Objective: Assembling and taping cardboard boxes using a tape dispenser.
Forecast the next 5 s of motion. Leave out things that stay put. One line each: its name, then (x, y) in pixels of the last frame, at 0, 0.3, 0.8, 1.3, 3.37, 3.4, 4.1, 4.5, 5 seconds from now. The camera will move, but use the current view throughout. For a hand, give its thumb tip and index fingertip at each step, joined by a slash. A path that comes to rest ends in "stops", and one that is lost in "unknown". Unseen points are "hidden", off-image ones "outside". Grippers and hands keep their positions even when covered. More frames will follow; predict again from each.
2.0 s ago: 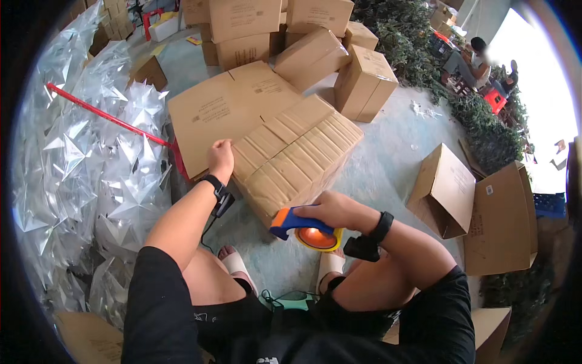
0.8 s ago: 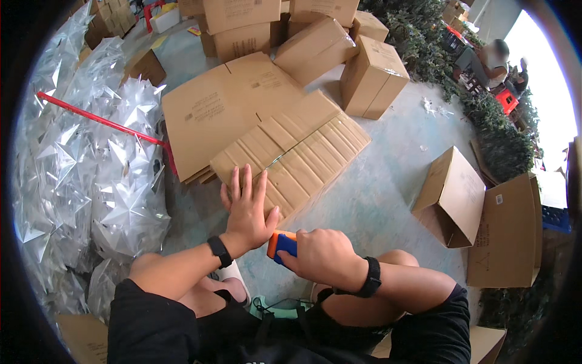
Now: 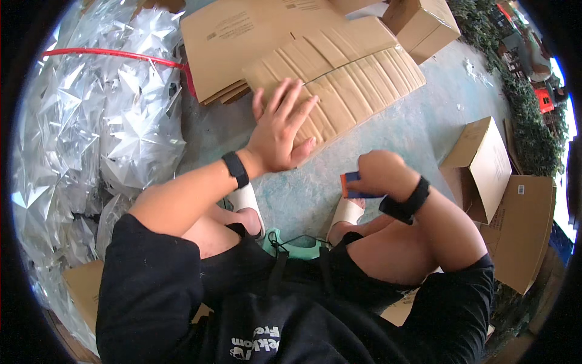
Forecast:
blue and orange tape dispenser: (357, 186) (389, 147) (382, 148) (388, 164) (249, 221) (253, 214) (282, 152) (296, 134) (332, 115)
creased cardboard box: (335, 86) (339, 81) (298, 95) (299, 122) (297, 123) (301, 123) (353, 81) stops
left hand: (314, 140)/(314, 97) (316, 158)/(323, 113) (227, 139)/(252, 101) (207, 156)/(225, 121) (245, 166)/(266, 130) (249, 167)/(272, 131) (257, 102)/(257, 93) (278, 84)/(277, 98) (314, 72)/(318, 71)
right hand: (351, 182)/(370, 179) (383, 137)/(404, 144) (376, 137)/(394, 144) (375, 154)/(385, 152) (266, 251)/(272, 216) (269, 246)/(274, 211) (300, 152)/(297, 157) (306, 144)/(310, 138) (347, 118)/(342, 119)

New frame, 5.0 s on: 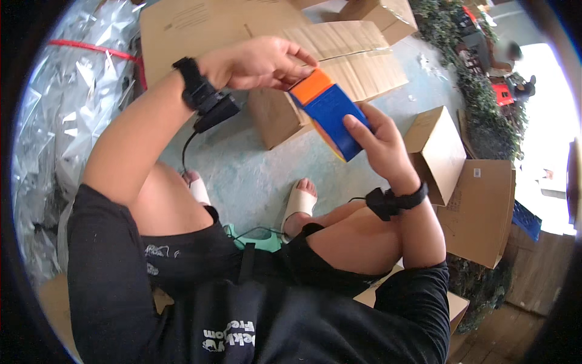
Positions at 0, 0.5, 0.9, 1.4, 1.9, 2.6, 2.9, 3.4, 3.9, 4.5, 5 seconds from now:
blue and orange tape dispenser: (329, 114) (358, 112) (379, 178) (360, 188) (350, 175) (332, 161) (322, 164) (309, 156) (324, 172) (326, 170) (337, 176)
creased cardboard box: (332, 68) (332, 68) (332, 68) (332, 68) (332, 68) (369, 85) (376, 87) (384, 88) (376, 88) (362, 90) (355, 86)
left hand: (311, 71)/(315, 70) (322, 40)/(324, 34) (282, 1)/outside (274, 15)/(274, 6) (281, 35)/(280, 34) (310, 21)/(305, 30) (309, 37)/(286, 26) (318, 94)/(305, 49) (319, 109)/(332, 80) (299, 72)/(289, 34) (303, 45)/(293, 27)
right hand: (344, 118)/(340, 118) (367, 127)/(366, 122) (388, 191)/(382, 184) (365, 203)/(367, 205) (353, 179)/(361, 191) (342, 138)/(330, 155) (331, 138)/(321, 155) (312, 154)/(332, 167) (321, 169)/(334, 172) (318, 171)/(337, 168) (331, 176)/(348, 177)

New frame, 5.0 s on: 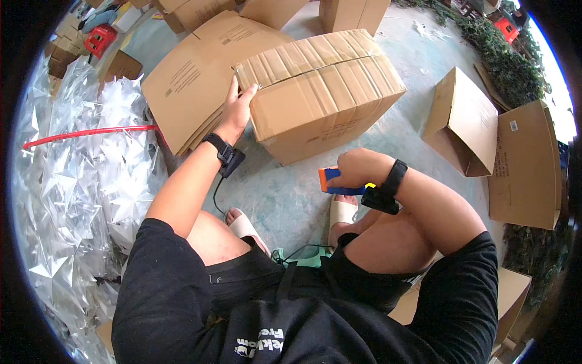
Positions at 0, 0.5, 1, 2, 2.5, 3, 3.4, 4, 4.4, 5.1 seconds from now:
blue and orange tape dispenser: (338, 182) (339, 180) (337, 179) (333, 178) (326, 182) (320, 180) (314, 176) (321, 175) (322, 175) (317, 177)
creased cardboard box: (320, 94) (321, 94) (327, 94) (305, 39) hidden hidden hidden hidden hidden hidden
smooth printed cardboard box: (207, 73) (207, 73) (207, 73) (207, 73) (207, 73) (207, 73) (207, 73) (206, 73) (186, 53) (119, 70)
left hand: (256, 83)/(245, 71) (253, 81)/(238, 72) (250, 65)/(256, 75) (170, 5)/(180, 14) unknown
right hand: (331, 185)/(351, 179) (332, 184)/(350, 178) (331, 184)/(350, 177) (325, 185)/(345, 176) (323, 187)/(341, 179) (315, 188)/(334, 178) (307, 184)/(331, 173) (313, 183)/(333, 174) (313, 182)/(332, 174) (307, 186)/(330, 174)

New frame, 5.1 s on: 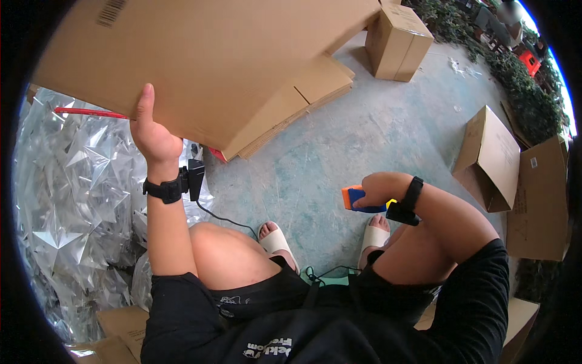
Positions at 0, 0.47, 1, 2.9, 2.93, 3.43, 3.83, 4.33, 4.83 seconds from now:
blue and orange tape dispenser: (362, 199) (362, 201) (358, 207) (376, 107) (374, 106) (350, 132) (349, 126) (359, 121) (356, 112)
smooth printed cardboard box: (205, 55) (339, 123) (370, 136) (372, 156) (371, 154) (349, 172) (339, 162) (322, 175) (328, 198)
left hand: (144, 88)/(149, 67) (269, 138)/(269, 121) (304, 183)/(308, 160) (306, 220)/(314, 201) (300, 225)/(310, 206) (313, 223)/(316, 192) (288, 168)/(289, 157) (281, 170)/(291, 164) (306, 216)/(316, 204)
right hand: (353, 206)/(374, 197) (356, 209)/(375, 200) (393, 230)/(368, 197) (371, 130)/(389, 115) (371, 130)/(389, 115) (350, 162)/(365, 143) (346, 155)/(357, 133) (355, 152)/(361, 123) (355, 143)/(364, 113)

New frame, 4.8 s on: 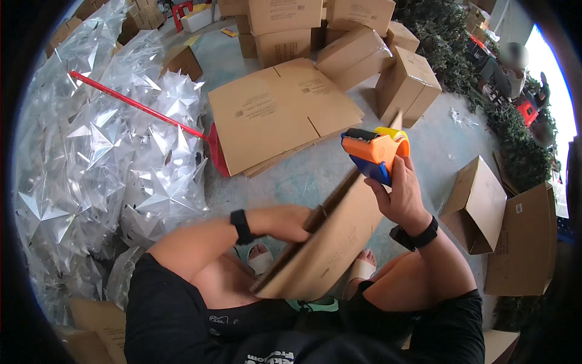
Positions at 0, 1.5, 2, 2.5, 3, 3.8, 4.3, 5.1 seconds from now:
blue and orange tape dispenser: (376, 154) (396, 227) (446, 169) (432, 222) (397, 217) (404, 206) (460, 160) (385, 187)
smooth printed cardboard box: (332, 227) (348, 195) (359, 174) (354, 188) (349, 185) (353, 187) (354, 182) (347, 180)
left hand: (312, 242)/(319, 232) (253, 150)/(253, 130) (298, 143)/(292, 127) (278, 136)/(274, 113) (281, 128)/(267, 138) (310, 235)/(310, 200) (324, 213)/(320, 176) (305, 165)/(259, 116)
right hand: (369, 182)/(382, 156) (401, 269)/(412, 228) (443, 179)/(443, 174) (435, 235)/(436, 219) (394, 231)/(408, 217) (406, 217)/(415, 209) (474, 163)/(459, 162) (391, 204)/(400, 197)

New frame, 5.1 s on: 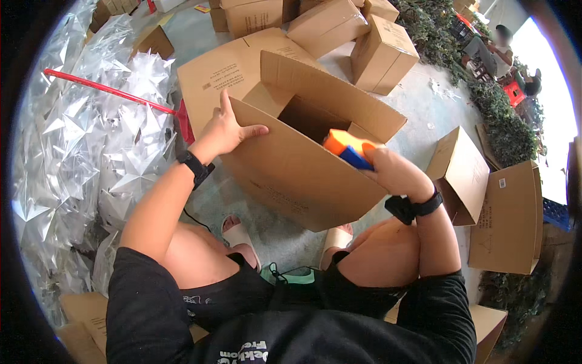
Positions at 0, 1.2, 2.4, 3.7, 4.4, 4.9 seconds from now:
blue and orange tape dispenser: (350, 151) (333, 166) (284, 245) (306, 170) (302, 153) (296, 155)
smooth printed cardboard box: (309, 146) (282, 193) (276, 186) (288, 179) stops
left hand: (265, 133)/(218, 88) (243, 135)/(238, 135) (258, 122)/(253, 127) (253, 122)/(246, 122) (267, 114)/(268, 124) (238, 112)/(236, 119)
right hand: (356, 169)/(368, 162) (319, 195)/(340, 181) (311, 267)/(295, 242) (311, 177)/(307, 180) (303, 151)/(311, 166) (291, 145)/(312, 159)

